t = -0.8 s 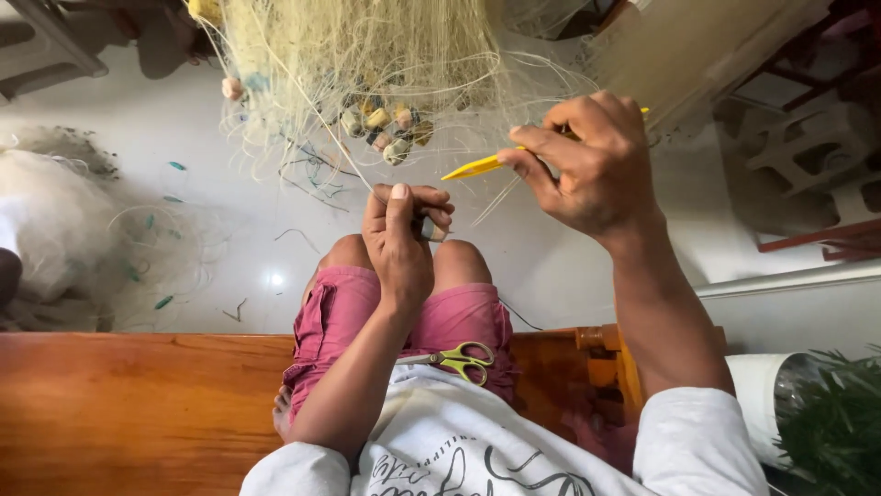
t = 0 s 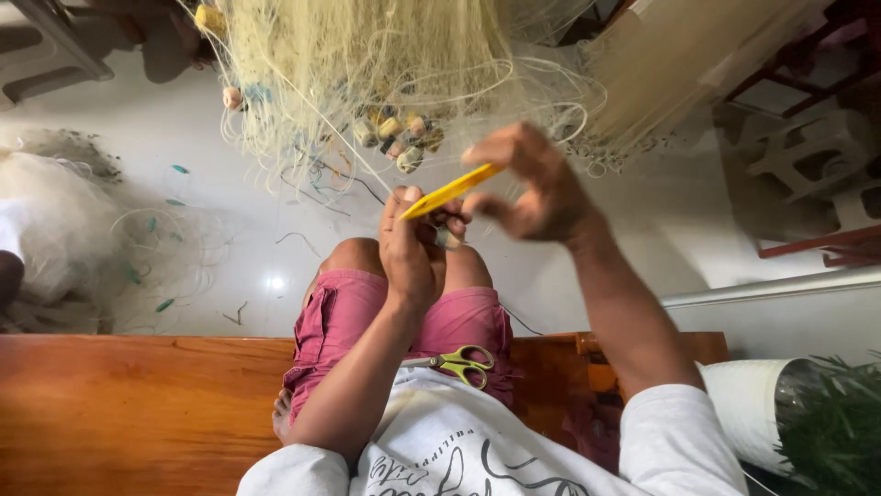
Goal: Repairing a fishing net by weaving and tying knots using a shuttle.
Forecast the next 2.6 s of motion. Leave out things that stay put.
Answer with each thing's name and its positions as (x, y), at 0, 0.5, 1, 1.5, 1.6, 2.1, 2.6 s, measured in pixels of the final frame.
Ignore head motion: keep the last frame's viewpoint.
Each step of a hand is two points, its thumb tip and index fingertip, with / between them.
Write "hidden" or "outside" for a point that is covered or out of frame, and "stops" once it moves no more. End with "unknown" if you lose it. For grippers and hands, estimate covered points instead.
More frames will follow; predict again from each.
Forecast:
yellow netting shuttle: (475, 178) (697, 276) (534, 298) (526, 338) (524, 348) (535, 377) (453, 248)
pale nylon fishing net with weights: (369, 76) (380, 71) (392, 72) (391, 76) (389, 77) (376, 77) (382, 79)
left hand: (411, 190)/(426, 203) (439, 191)/(449, 201) (425, 188)/(432, 198) (424, 183)/(422, 196) (433, 183)/(412, 200) (429, 179)/(403, 198) (444, 276)/(432, 211)
right hand: (468, 207)/(467, 159) (643, 283)/(607, 274) (518, 302)/(504, 290) (507, 345)/(493, 340) (504, 356)/(490, 350) (497, 381)/(488, 376) (451, 268)/(442, 257)

